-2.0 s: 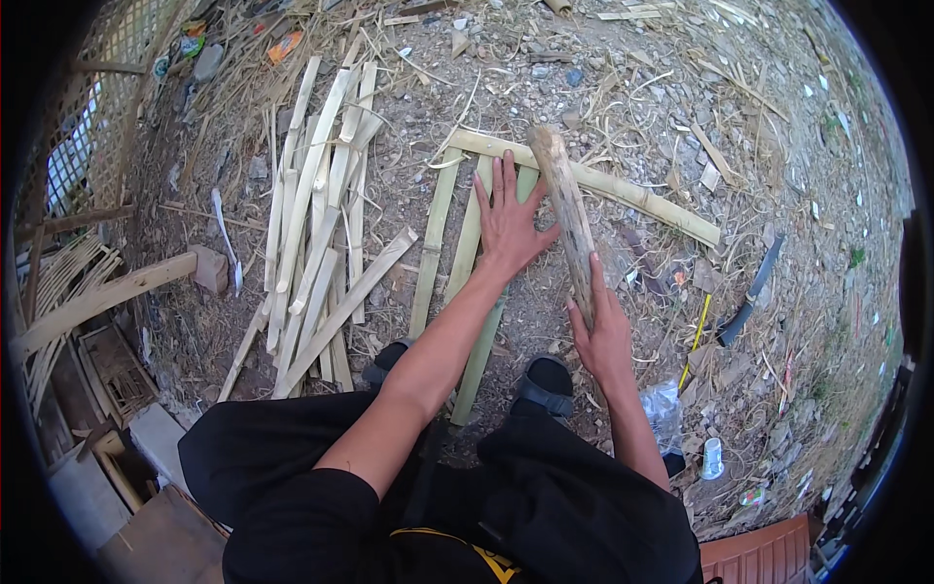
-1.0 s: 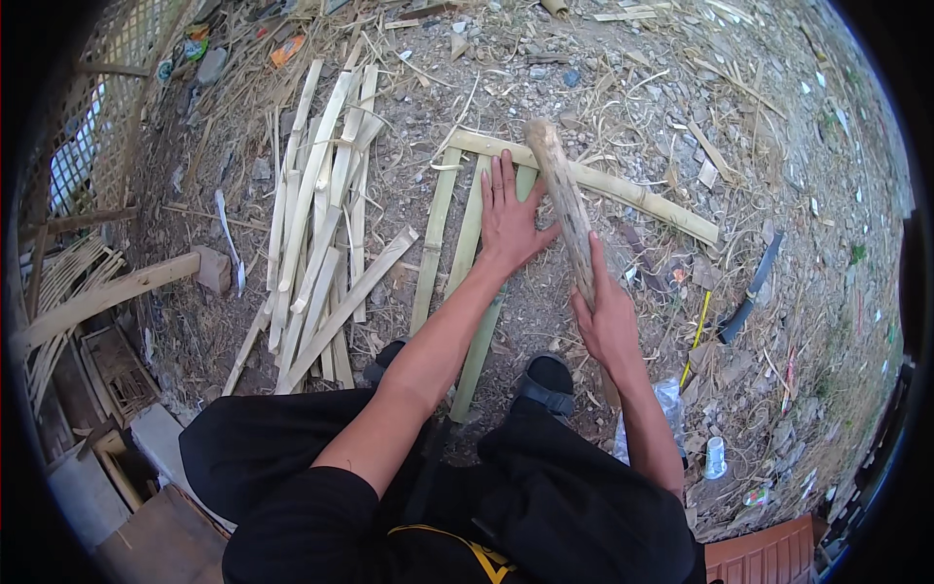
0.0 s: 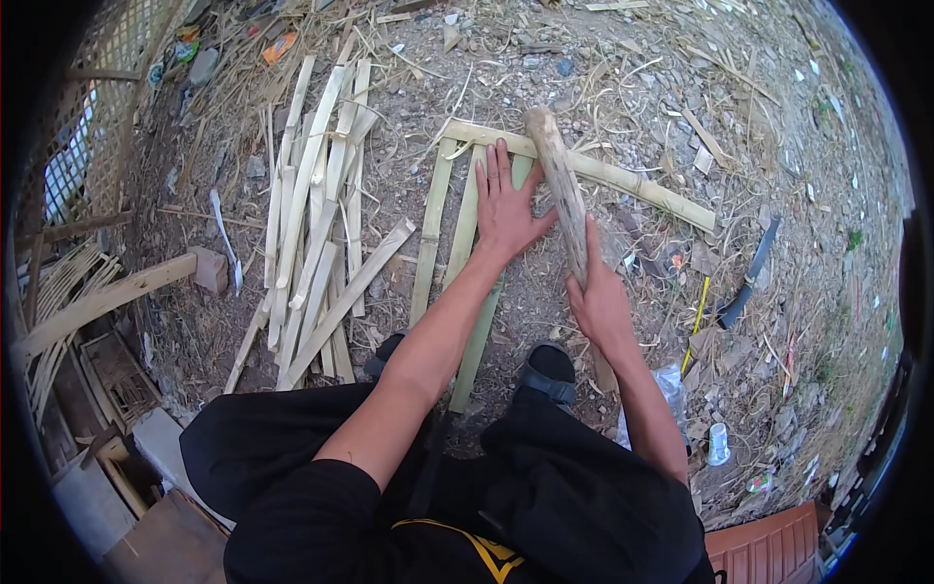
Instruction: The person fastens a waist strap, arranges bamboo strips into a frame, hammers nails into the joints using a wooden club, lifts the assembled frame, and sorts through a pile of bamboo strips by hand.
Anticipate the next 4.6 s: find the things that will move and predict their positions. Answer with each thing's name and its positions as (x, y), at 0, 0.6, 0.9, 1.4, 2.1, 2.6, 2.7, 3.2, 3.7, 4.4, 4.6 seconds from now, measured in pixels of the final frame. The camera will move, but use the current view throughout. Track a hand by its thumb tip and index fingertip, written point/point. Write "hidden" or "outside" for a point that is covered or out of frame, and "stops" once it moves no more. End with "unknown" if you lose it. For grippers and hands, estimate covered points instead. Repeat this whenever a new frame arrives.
thick wooden club: (571, 219) (572, 213) (584, 201) (595, 229) (602, 262) (632, 278) (621, 279) (596, 269) (596, 270) (581, 278) (584, 279)
bamboo frame of three slats and a crosspiece: (508, 212) (506, 215) (499, 213) (501, 214) (512, 225) (525, 245) stops
left hand: (556, 208)/(540, 154) (550, 214)/(533, 163) (551, 206)/(534, 150) (539, 195)/(514, 151) (527, 225)/(504, 213) (541, 246)/(516, 238) (546, 238)/(519, 217) (571, 245)/(563, 195) (562, 237)/(561, 201) (538, 215)/(499, 152) (541, 219)/(505, 152)
right hand: (570, 280)/(600, 222) (572, 272)/(607, 215) (562, 269)/(603, 212) (576, 303)/(626, 254) (577, 318)/(613, 281) (602, 324)/(638, 295) (595, 327)/(633, 294) (582, 330)/(618, 289) (582, 335)/(616, 290) (579, 333)/(606, 310) (582, 337)/(608, 315)

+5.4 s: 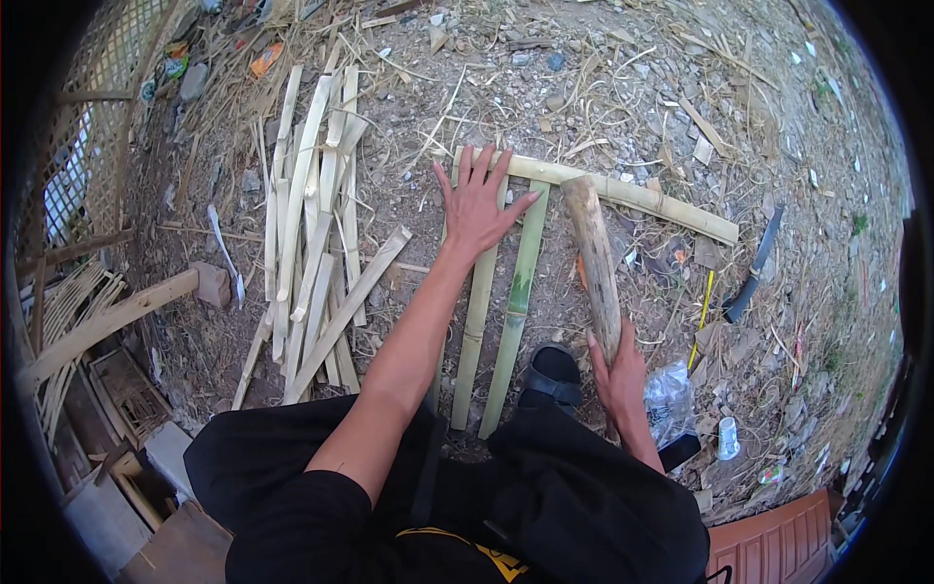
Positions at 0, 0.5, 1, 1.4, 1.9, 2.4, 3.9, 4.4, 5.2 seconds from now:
thick wooden club: (600, 277) (598, 240) (621, 240) (652, 236) (592, 252) (616, 232) (621, 257) (587, 273) (615, 292)
bamboo frame of three slats and a crosspiece: (531, 238) (528, 238) (531, 238) (532, 238) (531, 238) (530, 239) hidden (530, 242) (552, 273)
left hand: (533, 201)/(504, 149) (495, 175)/(498, 145) stops
right hand: (593, 341)/(619, 319) (584, 307)/(616, 278) (597, 304)/(625, 287) (606, 307)/(634, 291) (587, 305)/(611, 294) (595, 289)/(619, 285) (608, 281)/(633, 277) (583, 321)/(605, 317) (600, 339)/(622, 330)

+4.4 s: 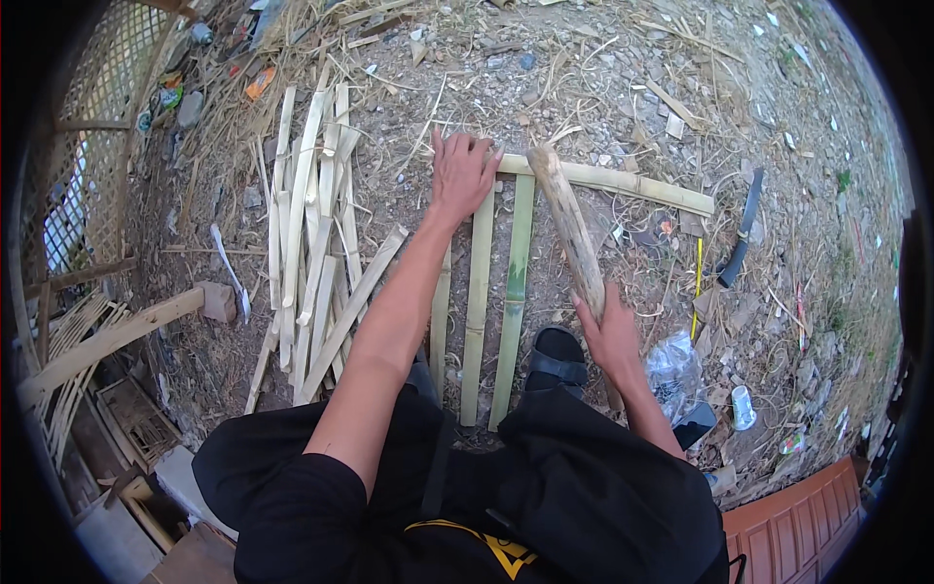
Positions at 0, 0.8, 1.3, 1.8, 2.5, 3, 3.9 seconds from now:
thick wooden club: (578, 255) (607, 270) (611, 257) (644, 249) (614, 251) (679, 251) (736, 304)
bamboo frame of three slats and a crosspiece: (521, 234) (545, 260) stops
left hand: (499, 158)/(490, 142) (538, 163)/(522, 172) (528, 155)/(514, 165) (525, 152)/(512, 148) (519, 160)/(506, 155) (520, 154)/(508, 151) (527, 155)/(514, 152)
right hand: (579, 301)/(601, 296) (597, 315)/(618, 306) (596, 321)/(621, 308) (606, 316)/(632, 302) (600, 316)/(621, 307) (617, 332)/(635, 318) (617, 346)/(631, 328)

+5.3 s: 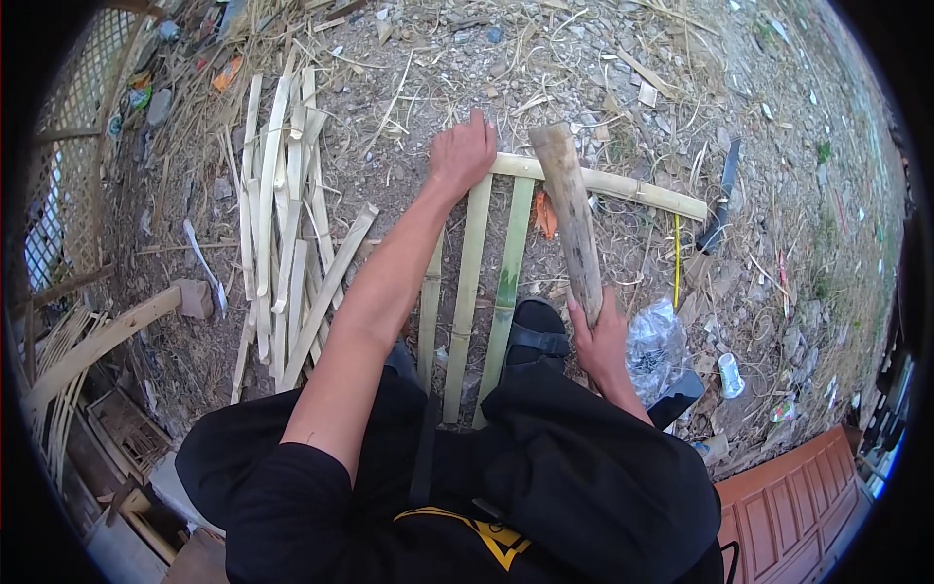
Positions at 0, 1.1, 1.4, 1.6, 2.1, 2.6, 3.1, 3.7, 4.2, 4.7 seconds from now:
thick wooden club: (576, 241) (626, 235) (629, 222) (649, 218) (676, 225) (642, 248) (580, 248) (580, 241) (599, 227) (560, 267)
bamboo frame of three slats and a crosspiece: (517, 234) (516, 235) (518, 204) (504, 142) outside (503, 113) (500, 128) stops
left hand: (491, 125)/(477, 126) (500, 195)/(474, 165) (506, 157)/(483, 133) (488, 60)/(469, 38) unknown
right hand: (578, 299)/(595, 291) (605, 279)/(596, 283) (607, 270)/(595, 279) (624, 276)/(609, 281) (631, 291)/(610, 278) (600, 319)/(590, 311) (579, 302)/(594, 297) (600, 295)/(617, 283) (615, 271)/(628, 268) (602, 306)/(626, 287)

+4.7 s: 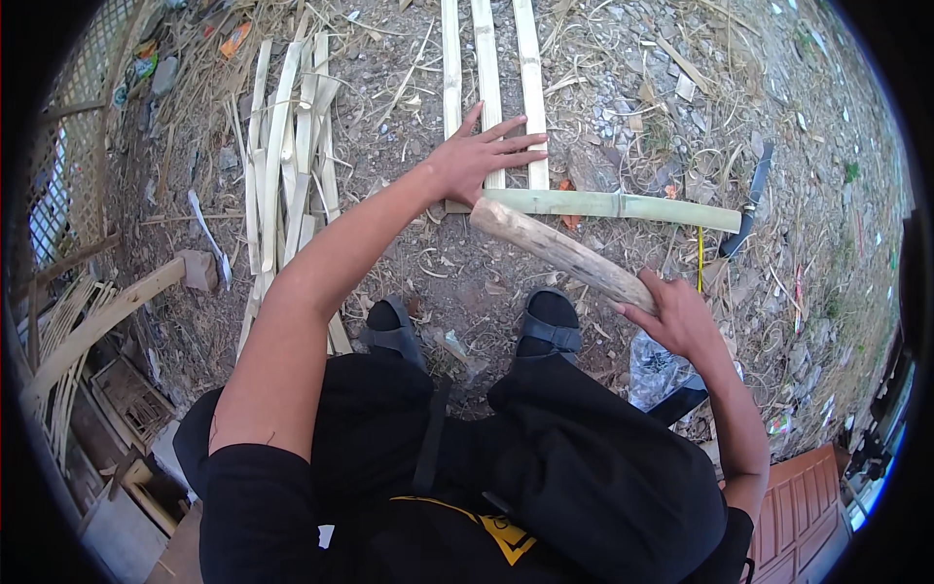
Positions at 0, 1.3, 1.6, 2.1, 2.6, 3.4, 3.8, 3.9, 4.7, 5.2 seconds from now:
thick wooden club: (581, 263) (600, 234) (608, 237) (598, 262) (599, 270) (575, 291) (592, 277) (591, 270) (651, 259) (595, 289)
left hand: (482, 235)/(543, 160) (477, 237)/(542, 158) (479, 236)/(540, 156) (479, 235)/(546, 154) (476, 231)/(545, 149) (476, 237)/(543, 150) (477, 235)/(545, 149) (478, 234)/(546, 148) (494, 229)/(518, 185) (498, 220)/(512, 182)
right hand: (620, 309)/(645, 291) (625, 309)/(645, 288) (626, 309)/(646, 288) (621, 313)/(643, 297) (624, 316)/(643, 291) (615, 345)/(628, 318) (618, 328)/(636, 309) (621, 320)/(642, 301) (632, 303)/(630, 299) (588, 348)/(591, 339)

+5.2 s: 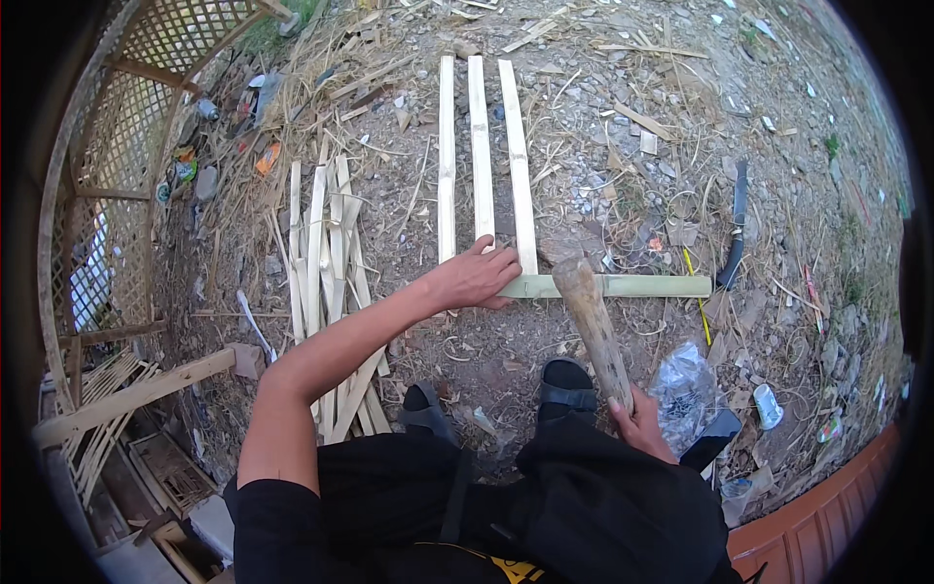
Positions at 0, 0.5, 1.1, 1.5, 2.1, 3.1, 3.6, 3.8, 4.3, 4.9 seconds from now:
thick wooden club: (601, 347) (584, 377) (622, 333) (648, 281) (653, 289) (653, 289) (645, 277) (654, 279) (644, 269) (644, 269)
bamboo frame of three slats and a crosspiece: (521, 197) (519, 135) (400, 62) (412, 188) (445, 206) (493, 98) (508, 98) (524, 109) stops
left hand: (508, 303)/(514, 268) (481, 183)/(518, 169) outside (333, 73)/(344, 68) (380, 95)/(390, 93) (372, 82)/(384, 91) (436, 113)/(438, 121) (455, 116)/(441, 129) (342, 273)/(329, 262) (368, 430)/(339, 412)
right hand: (607, 403)/(611, 396) (591, 421)/(597, 412) (609, 386)/(619, 382) (638, 335)/(660, 322) (588, 328)/(595, 330) (688, 300)/(687, 297) (639, 331)/(663, 309) (640, 332)/(661, 308) (582, 297)/(595, 309) (449, 312)/(457, 307)

